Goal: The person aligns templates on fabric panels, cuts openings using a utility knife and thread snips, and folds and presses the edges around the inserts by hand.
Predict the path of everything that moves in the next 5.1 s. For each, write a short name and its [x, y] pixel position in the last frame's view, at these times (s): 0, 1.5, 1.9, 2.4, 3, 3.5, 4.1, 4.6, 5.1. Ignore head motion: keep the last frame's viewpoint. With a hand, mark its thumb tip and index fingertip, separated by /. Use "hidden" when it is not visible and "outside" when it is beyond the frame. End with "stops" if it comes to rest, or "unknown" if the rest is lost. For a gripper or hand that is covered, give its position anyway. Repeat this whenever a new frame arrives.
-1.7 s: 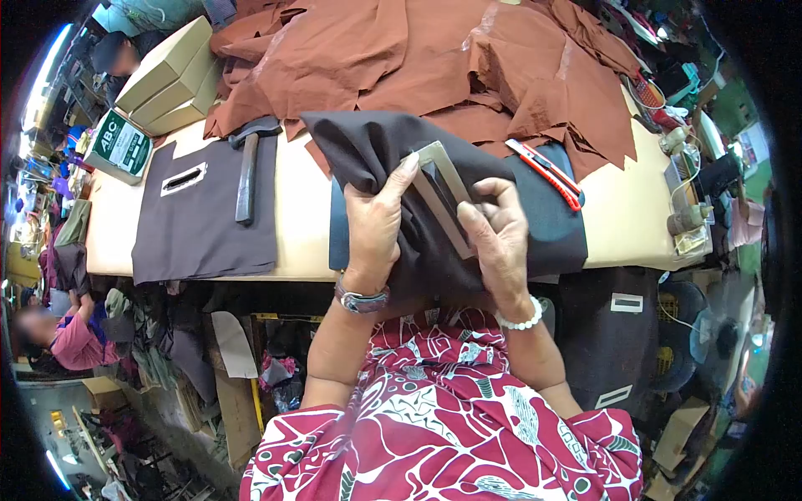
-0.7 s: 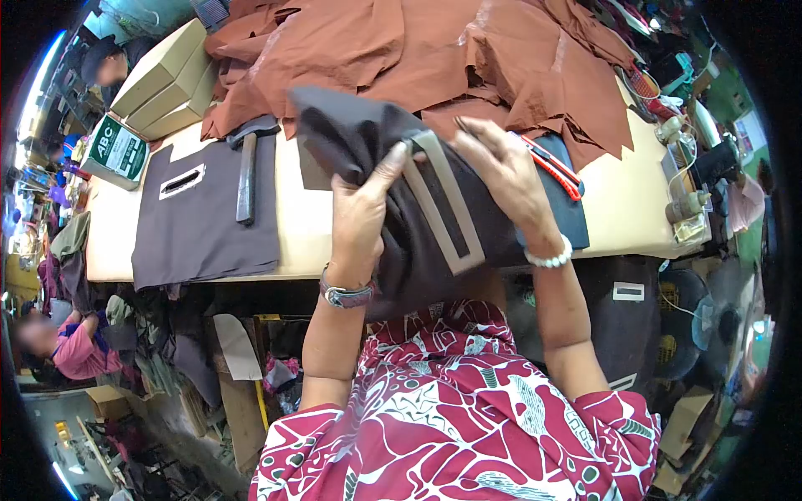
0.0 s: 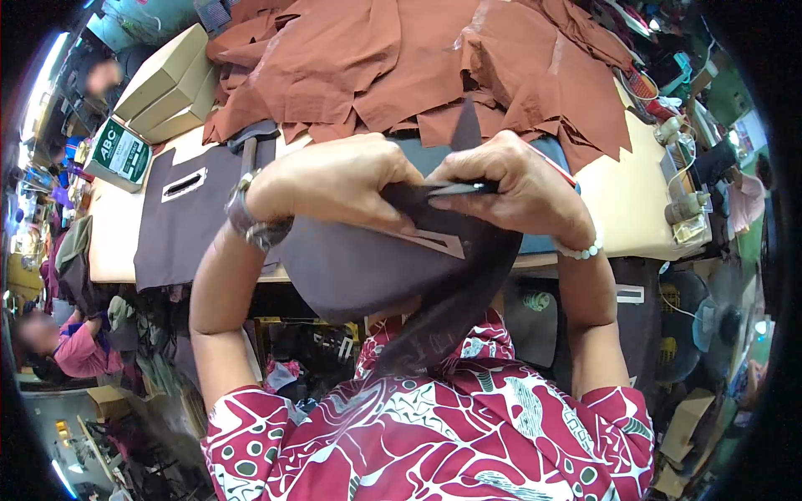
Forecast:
dark fabric panel with rectangular template: [401, 263] [375, 198] [375, 207] [357, 173] [364, 176] [367, 197] [393, 196] [365, 207] [346, 211]
black thread snips: [464, 189] [428, 203] [425, 193] [420, 195] [424, 199] [427, 204] [489, 197] [430, 217] [470, 173]
left hand: [406, 247]/[400, 208] [381, 162]/[376, 148] [388, 168]/[388, 155] [384, 167]/[381, 154] [383, 163]/[379, 149] [389, 175]/[383, 156] [391, 154]/[386, 141] [389, 202]/[391, 187] [340, 196]/[339, 182]
right hand: [443, 206]/[433, 188] [432, 188]/[430, 186] [425, 180]/[428, 175] [418, 180]/[425, 173] [430, 185]/[432, 189] [430, 187]/[439, 184] [447, 190]/[455, 164] [421, 210]/[412, 194] [455, 165]/[466, 155]

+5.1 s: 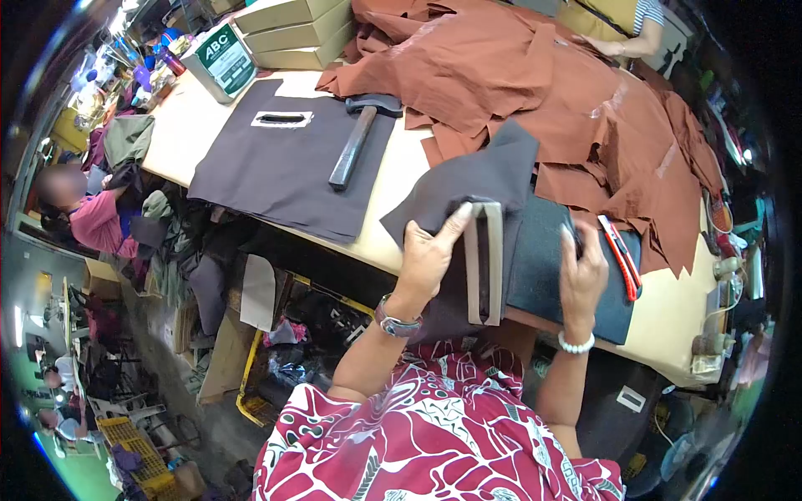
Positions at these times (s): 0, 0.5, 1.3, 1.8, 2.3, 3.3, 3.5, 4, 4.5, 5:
dark fabric panel with rectangular template: [466, 228] [523, 247] [465, 264] [495, 286] [497, 286] [469, 284] [474, 283] [472, 276] [472, 98] [545, 223]
black thread snips: [571, 240] [604, 292] stops
left hand: [468, 213]/[471, 198] [519, 185]/[524, 176] [288, 298]/[206, 271] [524, 276]/[528, 268] [497, 274]/[507, 270] [472, 270]/[461, 256] [469, 273]/[453, 265] [470, 272]/[455, 270] [517, 183]/[503, 135] [525, 280]/[531, 267]
right hand: [566, 230]/[577, 224] [557, 244]/[571, 215] [572, 282]/[576, 227] [549, 286]/[560, 249] [559, 286]/[572, 261] [479, 263]/[501, 219] [469, 248]/[475, 200] [419, 242]/[421, 229] [609, 55]/[615, 40] [640, 281]/[677, 265]

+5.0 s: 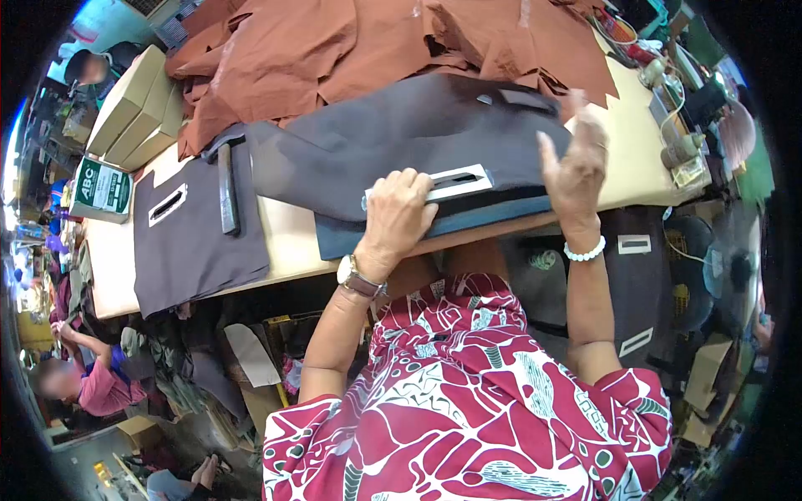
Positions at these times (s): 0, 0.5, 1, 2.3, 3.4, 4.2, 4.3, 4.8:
dark fabric panel with rectangular template: [414, 140] [440, 138] [438, 140] [392, 154] [243, 143] [84, 180] [109, 190] [173, 239]
left hand: [431, 204]/[426, 189] [440, 198]/[427, 189] [432, 202]/[435, 193] [368, 223]/[357, 213] [173, 148]/[172, 139] [76, 216]/[72, 209] [97, 238]/[90, 228] [151, 289]/[143, 291]
right hand: [550, 132]/[578, 90] [472, 194]/[466, 175] [480, 200]/[478, 190] [386, 207]/[384, 172] [371, 53]/[357, 50] [174, 67]/[172, 61] [193, 119]/[189, 112] [256, 245]/[240, 210]

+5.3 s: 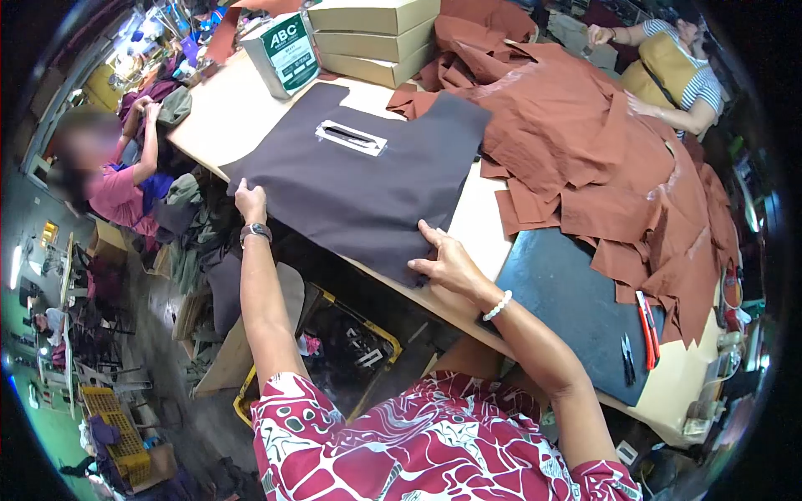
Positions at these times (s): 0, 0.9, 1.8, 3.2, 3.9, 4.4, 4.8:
dark fabric panel with rectangular template: [353, 178] [375, 180] [389, 181] stops
dark fabric panel with rectangular template: [615, 463] [615, 463] [615, 463] [615, 463] [598, 459] [629, 466] [704, 416]
hammer: hidden [446, 220] [495, 158] [460, 161] [444, 165] stops
left hand: [258, 186]/[240, 175] [363, 134]/[355, 116] unknown
right hand: [411, 264]/[422, 222] [443, 232]/[457, 201] [483, 165]/[502, 146] [616, 439]/[626, 437] [607, 494]/outside [662, 477]/[671, 480] [699, 360]/[718, 327]

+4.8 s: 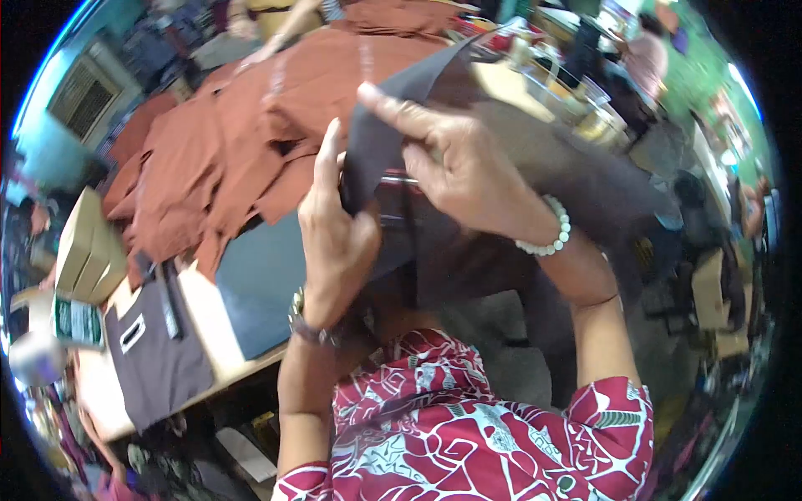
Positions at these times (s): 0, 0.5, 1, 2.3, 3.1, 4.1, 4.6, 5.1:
dark fabric panel with rectangular template: [526, 175] [240, 141] [223, 236] [264, 299] [276, 299] [314, 299] [301, 276] [301, 276]
black thread snips: [405, 227] [405, 227] [405, 227] hidden hidden [393, 219] [324, 287] [357, 267]
red utility knife: [401, 179] [401, 179] [401, 179] [401, 179] [401, 179] [401, 179] [401, 179] [388, 189]
left hand: [371, 191]/[336, 123] [147, 99]/[153, 90] [165, 296]/[172, 277] [360, 316]/[344, 285] [329, 397]/[329, 376] [323, 303]/[268, 277] [321, 270]/[266, 255] [305, 295]/[247, 271]
right hand: [405, 155]/[369, 98] outside [313, 292]/[298, 289] [274, 217]/[263, 203] [316, 248]/[296, 224] [389, 220]/[402, 211] [354, 273]/[342, 263] [384, 187]/[395, 169]

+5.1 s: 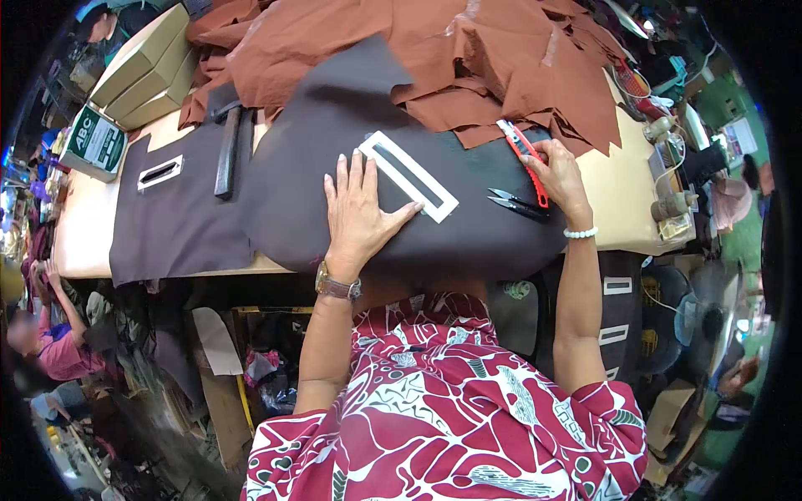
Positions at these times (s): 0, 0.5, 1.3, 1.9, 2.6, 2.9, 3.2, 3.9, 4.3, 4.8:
black thread snips: [518, 204] [518, 204] [518, 204] [518, 204] [518, 204] [518, 204] [522, 199] [408, 180] [426, 184] [451, 212]
red utility knife: [526, 160] [405, 168] [392, 157] [402, 163] [484, 210] [532, 152] [544, 162] stops
left hand: [415, 207]/[364, 155] [414, 207]/[365, 154] [415, 207]/[367, 154] [418, 206]/[369, 153] [394, 189]/[335, 142] [288, 180]/[277, 172] [278, 130]/[282, 130] [358, 144]/[361, 150] [379, 144]/[379, 135] [398, 163]/[390, 141]
right hand: [527, 157]/[539, 148] [419, 181]/[417, 152] [415, 171]/[399, 150] [422, 172]/[415, 162] [486, 220]/[474, 194] [534, 159]/[537, 145] [516, 205]/[524, 187] [409, 169]/[395, 175] [434, 167]/[424, 172] [446, 176]/[440, 181]

